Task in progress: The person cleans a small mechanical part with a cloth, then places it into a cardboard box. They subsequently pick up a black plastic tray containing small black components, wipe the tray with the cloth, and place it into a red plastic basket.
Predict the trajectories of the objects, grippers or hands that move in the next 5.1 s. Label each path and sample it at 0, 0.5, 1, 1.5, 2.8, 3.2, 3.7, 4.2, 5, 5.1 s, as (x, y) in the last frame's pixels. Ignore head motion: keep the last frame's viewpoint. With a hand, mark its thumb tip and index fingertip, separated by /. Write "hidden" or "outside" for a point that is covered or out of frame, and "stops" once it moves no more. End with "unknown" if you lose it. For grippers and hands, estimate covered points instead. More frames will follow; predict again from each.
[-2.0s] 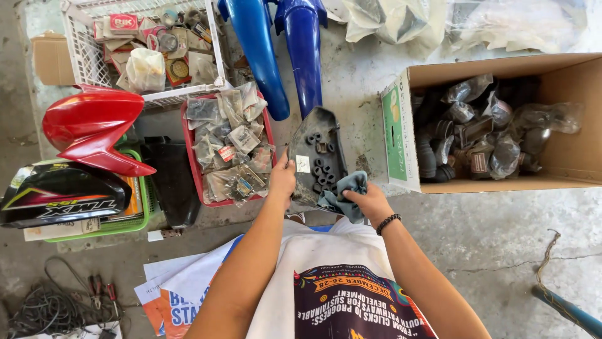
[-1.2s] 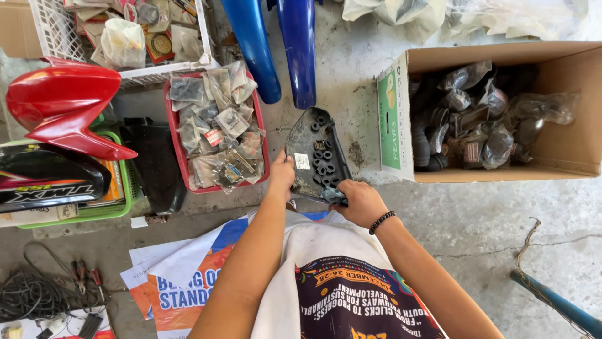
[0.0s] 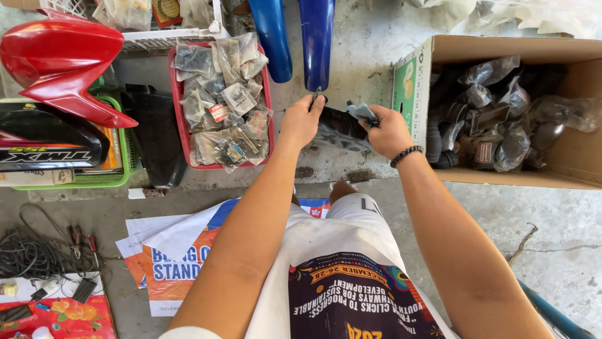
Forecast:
black plastic tray: (339, 130) (341, 131) (342, 124) (247, 88) (217, 107) (222, 108) (230, 111) (224, 126) stops
blue-grey cloth: (361, 112) (369, 99) (373, 90) (274, 119) (240, 123) (237, 112) (240, 110) (250, 129) (329, 171) (337, 170)
small brownish metal part: hidden hidden hidden (248, 88) (222, 89) (222, 94) (222, 100) (223, 105) (302, 146) (310, 145)
left hand: (324, 94)/(313, 99) (330, 83)/(317, 88) (331, 73)/(321, 79) (220, 99)/(228, 106) (230, 110)/(223, 97) (226, 92)/(234, 81) (231, 92)/(234, 87) (234, 108)/(222, 103) (292, 135)/(308, 137) (297, 132)/(319, 141)
right hand: (362, 124)/(359, 114) (369, 109)/(363, 103) (370, 102)/(367, 93) (281, 135)/(280, 118) (244, 131)/(242, 119) (237, 115)/(238, 105) (239, 112)/(239, 105) (255, 119)/(254, 112) (344, 159)/(343, 148) (351, 158)/(350, 148)

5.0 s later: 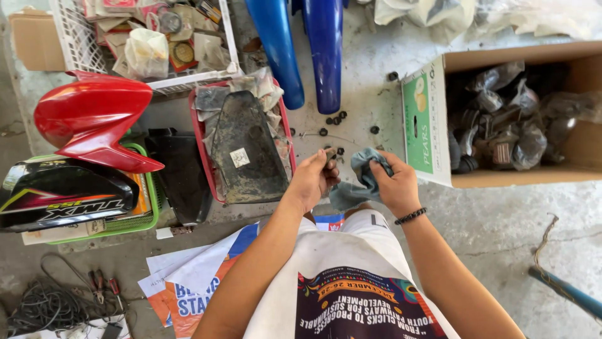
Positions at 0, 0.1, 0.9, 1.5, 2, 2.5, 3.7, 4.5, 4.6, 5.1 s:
blue-grey cloth: (360, 179) (369, 176) (378, 161) (411, 174) (385, 164) (368, 170) (373, 173) (379, 174) (394, 168) (396, 152)
small brownish metal part: (330, 158) (339, 156) (369, 176) (375, 164) (365, 161) hidden hidden hidden (385, 178) (374, 167)
left hand: (321, 148)/(334, 148) (325, 145)/(347, 151) (358, 157)/(374, 170) (364, 159)/(374, 159) (375, 159)/(376, 157) (368, 167)/(366, 162) (370, 176)/(367, 175) (379, 194)/(380, 194) (385, 190)/(383, 186) (373, 179)/(380, 163)
right hand: (374, 165)/(371, 155) (382, 164)/(380, 155) (383, 170)/(387, 163) (439, 151)/(425, 157) (390, 174)/(389, 162) (369, 162)/(369, 166) (371, 175)/(371, 175) (378, 159)/(379, 179) (382, 160)/(379, 178) (408, 154)/(402, 146)

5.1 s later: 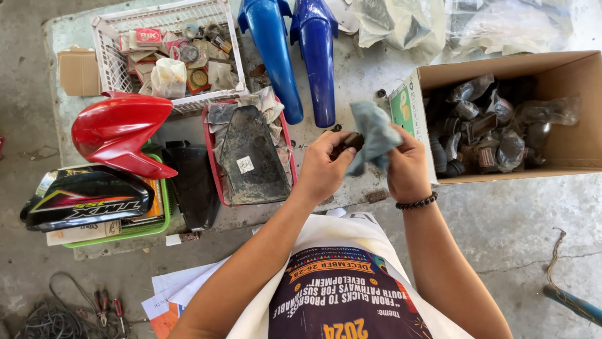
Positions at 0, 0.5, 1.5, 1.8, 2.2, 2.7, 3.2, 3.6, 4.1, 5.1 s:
blue-grey cloth: (373, 136) (364, 136) (282, 149) (270, 146) (265, 152) (280, 150) (279, 150) (280, 151) (259, 145) (289, 168)
small brownish metal part: (354, 142) (349, 146) (260, 157) (251, 153) (254, 153) (257, 153) (256, 152) (257, 154) (248, 153) (266, 161)
left hand: (353, 151)/(358, 139) (356, 152)/(354, 146) (266, 163)/(259, 149) (258, 164)/(247, 145) (260, 158)/(251, 150) (266, 162)/(257, 139) (269, 160)/(256, 137) (267, 164)/(255, 137) (256, 165)/(244, 136) (270, 173)/(269, 144)
right hand: (383, 136)/(378, 130) (372, 133)/(366, 143) (279, 149)/(280, 138) (271, 149)/(272, 140) (267, 144)/(264, 145) (281, 148)/(281, 147) (275, 155)/(281, 143) (275, 155)/(275, 133) (254, 159)/(256, 127) (284, 168)/(279, 142)

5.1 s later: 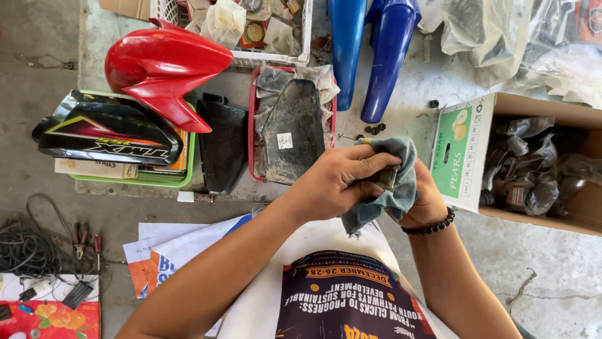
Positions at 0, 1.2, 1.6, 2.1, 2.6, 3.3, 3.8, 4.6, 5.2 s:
blue-grey cloth: (388, 184) (369, 176) (365, 160) (350, 157) (351, 141) (328, 135) (327, 137) (313, 145) (311, 146)
small brownish metal part: (386, 176) hidden (340, 164) (319, 143) (305, 130) (305, 127) (302, 126) (306, 129) (305, 131)
left hand: (385, 190)/(399, 161) (367, 185)/(377, 158) (357, 177)/(362, 152) (351, 172)/(334, 164) (306, 137)/(306, 118) (306, 131)/(304, 120) (304, 131)/(301, 119) (305, 131)/(303, 122) (304, 135)/(302, 124)
right hand: (384, 183)/(380, 151) (371, 163)/(373, 146) (366, 154)/(367, 140) (349, 154)/(357, 143) (367, 126)/(365, 128) (341, 129)/(339, 129) (341, 132)/(340, 132) (323, 146)/(314, 129) (321, 142)/(314, 130)

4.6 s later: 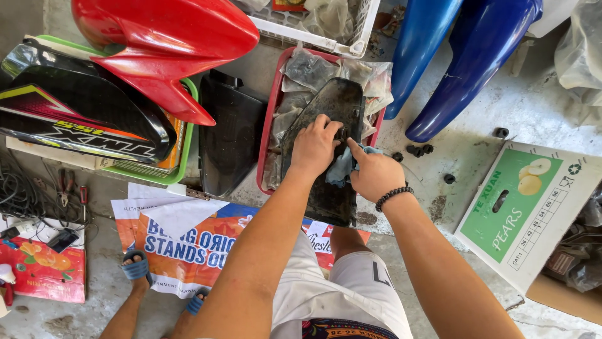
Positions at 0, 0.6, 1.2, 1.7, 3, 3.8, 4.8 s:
blue-grey cloth: (345, 165) (341, 163) (337, 160) (333, 160) (425, 192) (443, 179) (479, 212)
small brownish metal part: (340, 137) (337, 135) (335, 134) (348, 148) stops
small black rubber ring: (410, 149) (410, 149) (410, 149) (410, 149) (410, 149) hidden (450, 207)
left hand: (338, 141)/(338, 127) (336, 142)/(336, 125) (333, 142)/(335, 124) (323, 140)/(322, 137) (417, 185)/(416, 174) (414, 160)/(414, 149) (469, 226)/(478, 213)
right hand: (359, 172)/(351, 141) (356, 164)/(350, 138) (356, 156)/(349, 130) (352, 157)/(346, 132) (442, 204)/(439, 198) (455, 199)/(452, 196) (483, 237)/(487, 228)

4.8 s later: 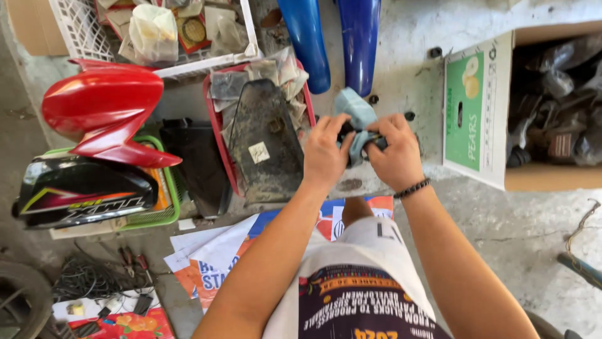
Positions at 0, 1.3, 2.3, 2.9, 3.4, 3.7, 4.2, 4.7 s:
blue-grey cloth: (356, 121) (277, 246) (312, 254) (302, 274) (286, 271) (285, 278) (279, 279) (276, 271)
small black rubber ring: (344, 129) hidden (298, 212) (296, 217) hidden hidden hidden (257, 224)
left hand: (353, 135)/(350, 120) (274, 231)/(283, 237) (283, 230)/(296, 229) (281, 242)/(291, 240) (263, 259)/(274, 256) (260, 260)/(272, 257) (263, 252)/(272, 247) (261, 262)/(261, 252)
right hand: (371, 140)/(368, 131) (287, 250)/(272, 240) (317, 246)/(314, 251) (307, 270)/(299, 266) (296, 260)/(281, 258) (288, 263)/(275, 261) (278, 262)/(269, 260) (276, 256)/(269, 249)

